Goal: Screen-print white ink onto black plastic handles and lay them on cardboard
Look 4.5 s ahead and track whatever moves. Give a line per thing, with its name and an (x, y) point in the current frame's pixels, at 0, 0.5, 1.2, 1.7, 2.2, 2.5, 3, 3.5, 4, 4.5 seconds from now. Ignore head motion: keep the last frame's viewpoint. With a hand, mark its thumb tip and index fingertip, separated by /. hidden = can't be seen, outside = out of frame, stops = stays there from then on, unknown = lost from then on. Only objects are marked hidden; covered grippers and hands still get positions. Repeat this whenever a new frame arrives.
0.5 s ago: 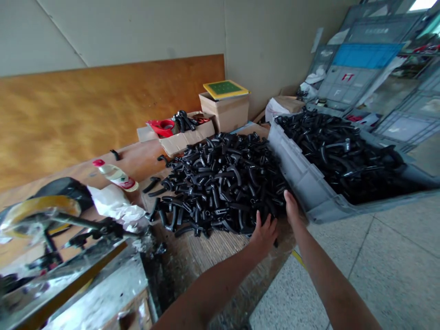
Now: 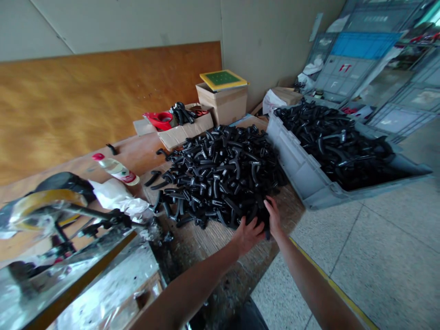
screen-printing frame with yellow edge: (72, 280) (72, 280) (72, 280) (72, 280) (72, 280) (72, 280) outside (144, 309) (145, 308) (113, 317)
small ink-covered squeegee: outside outside outside outside outside outside outside outside outside (6, 278)
bunch of black plastic handles: (256, 213) (212, 217) (208, 237) (213, 238) (213, 238) (213, 238) hidden hidden hidden hidden
black plastic handle: hidden hidden hidden (241, 191) outside outside hidden hidden hidden hidden
left hand: (259, 238)/(267, 236) (213, 251)/(223, 245) (198, 273)/(202, 260) (157, 320)/(163, 306) outside outside unknown
right hand: (267, 202)/(265, 197) (216, 221)/(226, 203) (224, 232)/(216, 220) (236, 193)/(236, 186) outside/(128, 328) outside (125, 313)/(128, 300) outside outside (91, 264)/(105, 250)

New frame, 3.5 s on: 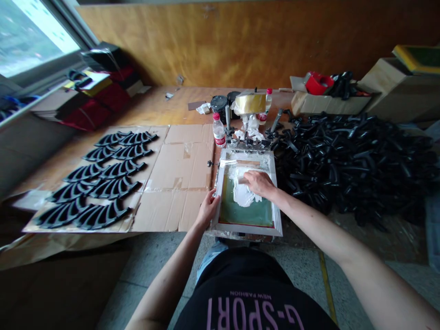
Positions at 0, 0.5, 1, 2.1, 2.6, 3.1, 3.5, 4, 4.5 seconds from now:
screen-printing frame with yellow edge: (247, 192) (248, 192) (254, 180) (252, 141) (264, 141) (247, 192) (247, 191) (248, 194) (266, 142)
small ink-covered squeegee: (245, 178) (247, 200) (252, 126) (252, 126) (252, 126) (252, 126) (253, 196) (246, 165) (253, 126)
black plastic handle: hidden hidden hidden (309, 170) (248, 192) hidden hidden hidden (248, 191)
left hand: (220, 196)/(217, 190) (220, 196)/(218, 191) (199, 164)/(213, 166) unknown
right hand: (248, 183)/(245, 183) (253, 199)/(245, 200) (282, 146)/(280, 146) (307, 176)/(302, 172) (252, 194)/(247, 194) (258, 168)/(260, 154) (256, 197)/(252, 200) (249, 171)/(245, 158) (256, 191)/(260, 191)

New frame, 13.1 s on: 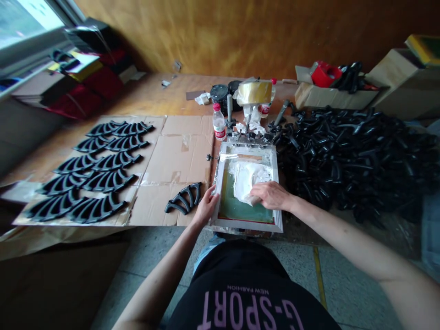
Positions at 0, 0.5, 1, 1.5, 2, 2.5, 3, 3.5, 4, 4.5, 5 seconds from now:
screen-printing frame with yellow edge: (247, 186) (248, 187) (282, 127) (280, 136) stops
small ink-covered squeegee: (252, 196) (248, 165) (250, 143) (253, 122) stops
black plastic handle: (198, 192) (198, 192) (198, 192) (198, 192) (198, 192) (198, 192) (192, 191) (191, 186) (187, 181) (189, 181) (187, 176)
black plastic handle: (191, 195) (191, 195) (191, 195) (191, 195) (191, 195) (191, 195) (191, 195) (189, 187) (185, 183) (186, 183) (184, 177)
black plastic handle: (184, 201) (184, 201) (184, 201) (184, 201) (184, 201) (184, 201) (184, 201) (180, 191) (178, 187) (179, 186) (176, 181)
black plastic handle: (176, 207) (176, 207) (176, 207) (176, 207) (176, 207) (176, 207) (156, 200) (136, 201) (133, 190) (138, 187) (137, 176)
black plastic handle: hidden hidden (248, 186) (202, 203) (170, 206) (170, 206) (168, 205) (163, 210) (166, 202) (167, 199) (171, 194)
black plastic handle: hidden hidden hidden hidden (309, 177) (246, 186) (251, 187) stops
left hand: (218, 194)/(216, 186) (217, 192)/(213, 184) (197, 137)/(212, 136) (204, 203)/(206, 208) (178, 204)/(182, 210) (184, 209)/(177, 205) (183, 203)/(178, 203) (179, 208)/(176, 209) (172, 206)/(171, 200) (162, 204)/(164, 200) (153, 181)/(155, 177)
right hand: (257, 195)/(252, 198) (248, 175)/(244, 165) (260, 181)/(265, 183) (258, 191)/(255, 192) (306, 179)/(307, 175) (244, 188)/(245, 186) (201, 199)/(200, 197) (183, 202)/(181, 197) (173, 204)/(179, 196) (173, 206)/(180, 196) (173, 199)/(178, 192)

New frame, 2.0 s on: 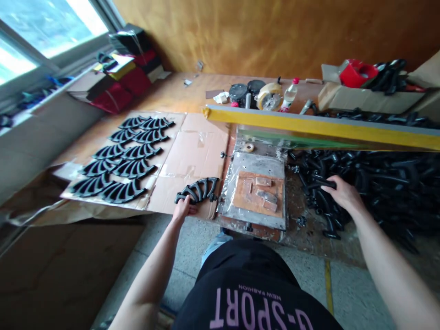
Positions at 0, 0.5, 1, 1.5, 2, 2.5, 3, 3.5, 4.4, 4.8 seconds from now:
black plastic handle: (213, 187) (213, 187) (206, 185) (206, 181) (202, 176) (203, 176) (202, 171) (199, 165) stops
black plastic handle: (206, 187) (206, 187) (206, 187) (203, 182) (200, 177) (200, 177) (199, 172) (195, 167) stops
black plastic handle: (199, 190) (199, 190) (199, 190) (194, 184) (192, 180) (193, 180) (192, 175) (189, 170) stops
black plastic handle: (192, 192) (192, 192) (176, 190) (161, 190) (162, 180) (168, 179) (169, 172) (168, 169) (166, 173) (168, 174)
black plastic handle: (183, 197) (183, 197) (182, 197) (177, 201) (180, 193) (181, 191) (185, 186) (181, 183) (175, 188) (177, 188)
black plastic handle: (327, 184) (257, 187) (262, 188) stops
left hand: (190, 196)/(194, 203) (196, 202)/(189, 198) (195, 196)/(191, 196) (191, 200)/(188, 201) (185, 198)/(185, 192) (176, 195)/(178, 191) (170, 173)/(172, 169) (169, 173)/(171, 170) (156, 188)/(162, 187) (159, 190)/(164, 191)
right hand: (323, 186)/(325, 182) (255, 188)/(257, 187) (212, 194)/(211, 192) (195, 196)/(194, 190) (186, 196)/(192, 189) (186, 198)/(193, 190) (186, 191)/(192, 186) (182, 189)/(191, 180) (177, 190)/(182, 190) (180, 189)/(185, 184)

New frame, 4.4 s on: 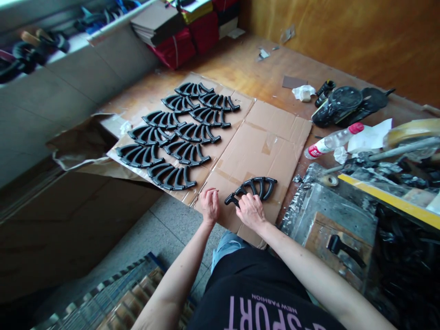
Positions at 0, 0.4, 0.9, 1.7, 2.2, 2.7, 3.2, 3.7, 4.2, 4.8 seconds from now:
screen-printing frame with yellow edge: (399, 202) (399, 202) (399, 202) (399, 202) (399, 202) (399, 202) (399, 202) (399, 202) (326, 235) (317, 228)
small ink-covered squeegee: (423, 200) (423, 200) (423, 200) (423, 200) (423, 200) (423, 200) (423, 200) (423, 200) (423, 200) (371, 285)
black plastic handle: (269, 188) (269, 188) (268, 185) (264, 186) (273, 129) (264, 108) stops
black plastic handle: (262, 186) (262, 186) (260, 182) (258, 179) (268, 123) (259, 104) stops
black plastic handle: (253, 187) (253, 185) (251, 183) (249, 174) (263, 116) (254, 101) (251, 105) stops
black plastic handle: (243, 192) (244, 192) (243, 186) (241, 173) (256, 112) (248, 100) (246, 104) stops
black plastic handle: (233, 200) (235, 201) (233, 190) (232, 173) (248, 111) (241, 102) stops
left hand: (215, 193)/(219, 192) (217, 197)/(220, 198) (243, 198)/(241, 191) (254, 194)/(253, 183) (265, 134)/(265, 126) (260, 113)/(256, 106) (259, 149)/(256, 140) (281, 183)/(275, 173) (366, 246)/(341, 228) (316, 233)/(305, 215)
right hand: (237, 205)/(240, 204) (240, 205)/(245, 198) (245, 197)/(247, 190) (261, 198)/(257, 194) (251, 192)/(247, 180) (252, 191)/(248, 180) (249, 192)/(248, 183) (376, 267)/(364, 257) outside (377, 282)/(364, 280)

